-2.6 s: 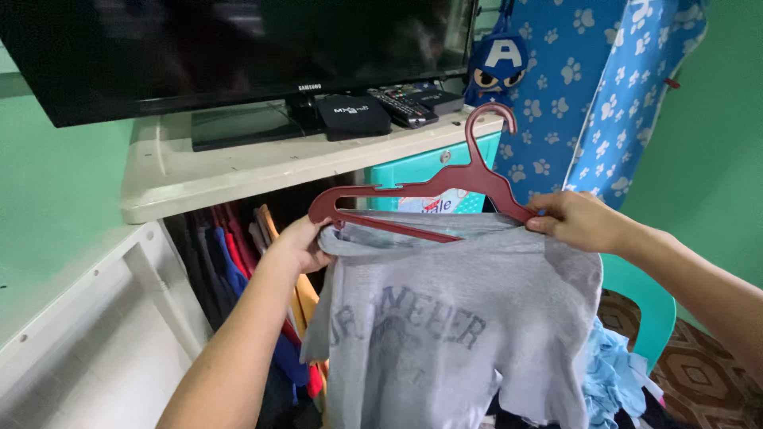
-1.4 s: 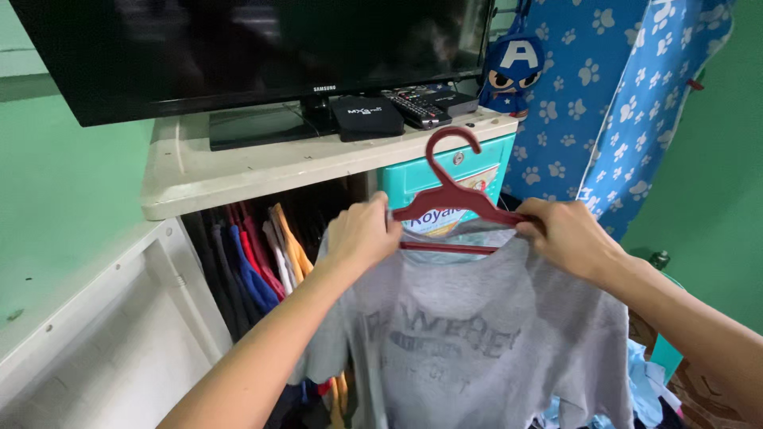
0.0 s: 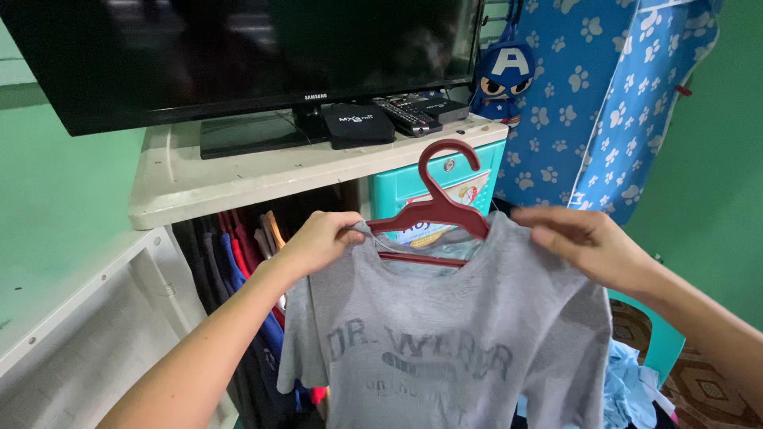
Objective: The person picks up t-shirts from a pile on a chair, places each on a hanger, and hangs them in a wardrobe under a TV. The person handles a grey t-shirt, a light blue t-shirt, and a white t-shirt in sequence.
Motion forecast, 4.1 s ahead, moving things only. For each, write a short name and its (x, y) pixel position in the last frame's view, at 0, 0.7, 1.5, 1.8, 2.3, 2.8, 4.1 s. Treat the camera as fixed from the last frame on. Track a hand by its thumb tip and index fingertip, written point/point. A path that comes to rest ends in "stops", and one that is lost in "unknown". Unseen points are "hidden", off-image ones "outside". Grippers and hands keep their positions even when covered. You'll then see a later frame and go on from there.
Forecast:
grey printed t-shirt: (441, 334) (442, 340) (453, 345) (476, 353) (473, 353) (460, 377) (509, 360)
dark red plastic hanger: (439, 214) (436, 219) (450, 224) (463, 246) (453, 256) (431, 301) (495, 277)
left hand: (359, 238)/(367, 226) (353, 240)/(365, 231) (371, 250)/(366, 237) (345, 287)/(354, 285) (353, 282)/(353, 275) (321, 267)/(331, 257) (309, 253)/(308, 255)
right hand: (533, 240)/(521, 223) (534, 252)/(530, 258) (533, 269)/(529, 264) (553, 273)/(551, 268) (538, 292)/(553, 299) (520, 321)/(526, 320) (584, 338)/(559, 313)

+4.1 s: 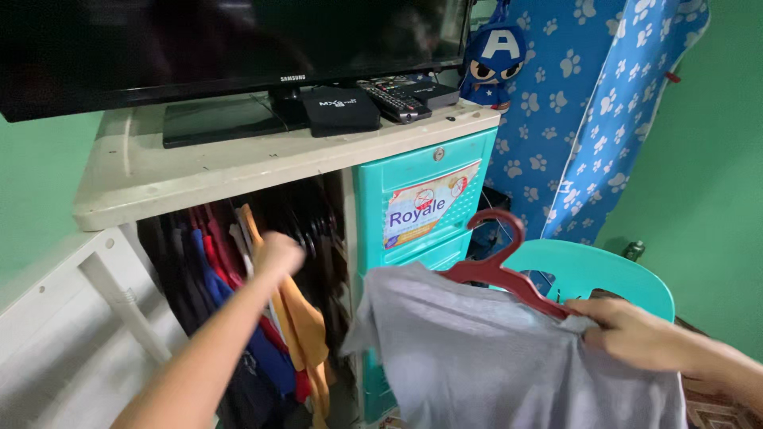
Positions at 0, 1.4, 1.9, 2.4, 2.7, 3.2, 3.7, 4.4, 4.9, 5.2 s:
grey printed t-shirt: (507, 357) (303, 305) (277, 295) (279, 286) (281, 286) (275, 284) (266, 273) (256, 271) (256, 272) (251, 292)
dark red plastic hanger: (491, 272) (260, 246) (248, 240) (253, 226) (250, 221) (238, 212) (234, 208) (233, 204) (222, 209) (216, 212)
left hand: (295, 249)/(294, 251) (249, 219)/(260, 226) (232, 224)/(242, 227) (239, 205)/(236, 203) (227, 185)/(219, 183) (211, 158)/(203, 146) (209, 153)/(199, 141) (213, 156)/(203, 146) (211, 159)/(201, 150) (208, 157)/(199, 144)
right hand: (586, 334)/(558, 308) (304, 277)/(302, 271) (271, 269)/(270, 247) (283, 263)/(281, 243) (269, 251)/(273, 230) (261, 236)/(270, 218) (255, 222)/(253, 211) (252, 222)/(249, 215) (242, 212)/(246, 211) (216, 225)/(225, 211)

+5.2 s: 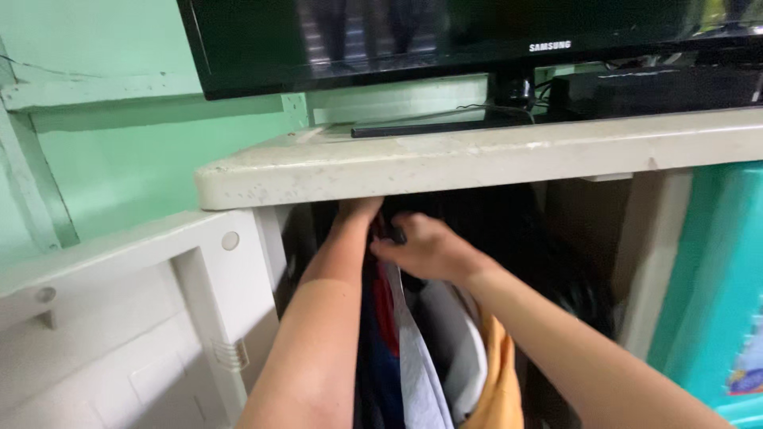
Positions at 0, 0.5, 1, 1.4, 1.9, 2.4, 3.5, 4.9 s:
dark red plastic hanger: hidden hidden (477, 294) (475, 302) (465, 300) (475, 329) outside (436, 124)
orange shirt: (498, 375) (498, 375) (452, 406) (443, 399) outside stops
left hand: (389, 157)/(380, 142) (452, 235)/(443, 214) (409, 265)/(406, 243) (431, 238)/(428, 238) (448, 190)/(436, 178) (467, 212)/(446, 191) outside/(706, 167) outside
right hand: (381, 248)/(394, 232) (504, 288)/(481, 271) (506, 296)/(497, 290) (472, 308)/(490, 308) (462, 289)/(469, 273) (480, 334)/(486, 316) outside outside

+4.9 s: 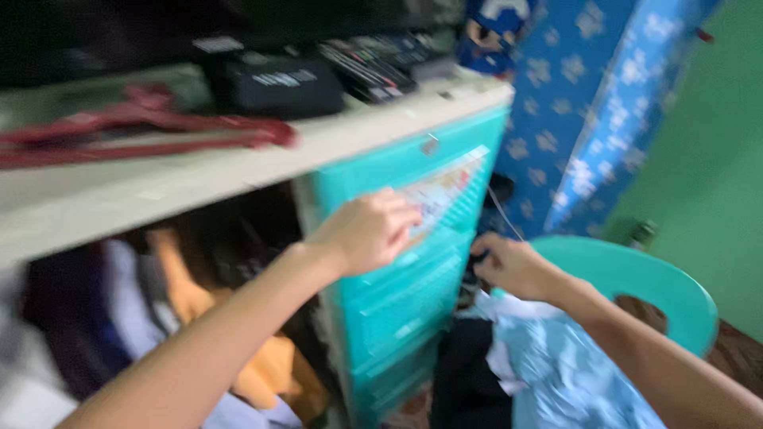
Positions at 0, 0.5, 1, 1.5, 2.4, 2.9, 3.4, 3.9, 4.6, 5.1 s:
light blue t-shirt: (566, 369) (566, 369) (566, 369) (558, 354) (508, 267) (431, 298) (416, 326) outside (475, 406) (453, 372)
left hand: (404, 231)/(412, 222) (471, 341)/(468, 337) (457, 350)/(456, 351) (499, 345)/(488, 335) (419, 169)/(433, 168) (403, 88)/(448, 105) (336, 116)/(357, 136) (396, 159)/(411, 181) (360, 202)/(361, 191) (263, 258)/(258, 258)
right hand: (479, 270)/(478, 252) (566, 407)/(562, 392) (551, 377)/(555, 385) (591, 298)/(598, 300) (651, 175)/(627, 157) (437, 290)/(465, 222) (531, 174)/(516, 199) (416, 241)/(447, 218) (524, 186)/(534, 225) (640, 83)/(576, 124)

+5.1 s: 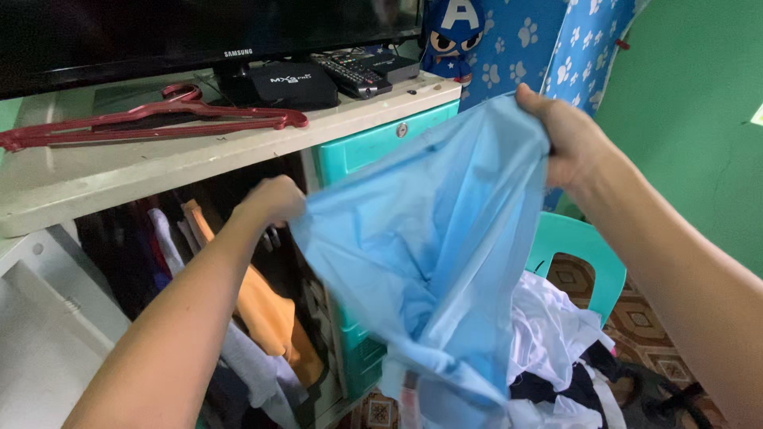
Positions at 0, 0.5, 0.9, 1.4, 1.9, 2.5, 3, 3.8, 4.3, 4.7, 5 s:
light blue t-shirt: (435, 256) (462, 214) (449, 248) (463, 261) (467, 275) (461, 267) (400, 273) (455, 273) (419, 286) (432, 317) (430, 314)
left hand: (302, 210)/(295, 212) (402, 235)/(386, 190) (350, 219)/(357, 227) (482, 123)/(503, 128) (452, 162)/(441, 150) (437, 142)/(450, 155) (254, 208)/(243, 205) (372, 190)/(371, 200) (420, 190)/(427, 206) (410, 235)/(417, 242) (393, 239)/(396, 237)
right hand: (520, 87)/(495, 109) (547, 3)/(523, 15) (587, 149)/(603, 152) (436, 191)/(429, 187) (468, 174)/(455, 172) (451, 195)/(432, 197) (522, 173)/(507, 211) (514, 147)/(490, 150) (534, 136)/(445, 150) (457, 212)/(439, 203) (457, 212)/(444, 203)

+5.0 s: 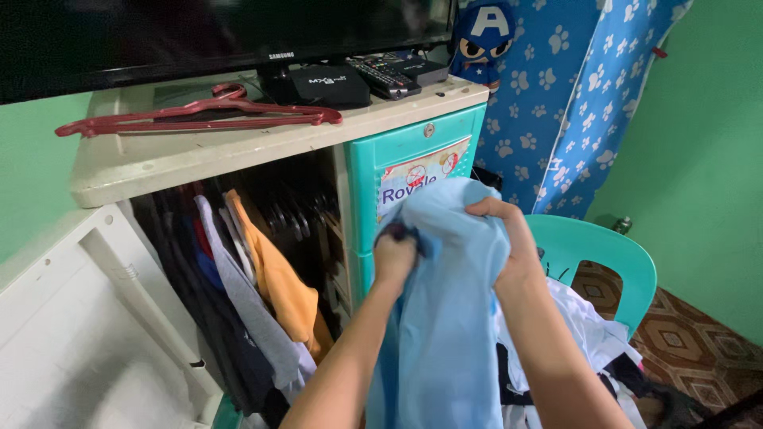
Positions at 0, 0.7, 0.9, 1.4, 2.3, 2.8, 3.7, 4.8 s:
light blue t-shirt: (444, 304) (439, 304) (432, 304) (383, 261) (460, 327) (437, 288) (429, 302) (474, 277)
left hand: (411, 233)/(414, 231) (442, 258)/(448, 264) (449, 280)/(456, 288) (331, 149)/(343, 153) (464, 228)/(465, 225) (447, 165)/(459, 172) (360, 193)/(377, 202) (162, 105)/(146, 113)
right hand: (474, 206)/(462, 198) (484, 205)/(471, 198) (460, 208)/(439, 199) (446, 266)/(454, 223) (443, 198)/(464, 209) (436, 272)/(435, 258) (510, 214)/(505, 208) (494, 161)/(493, 150)

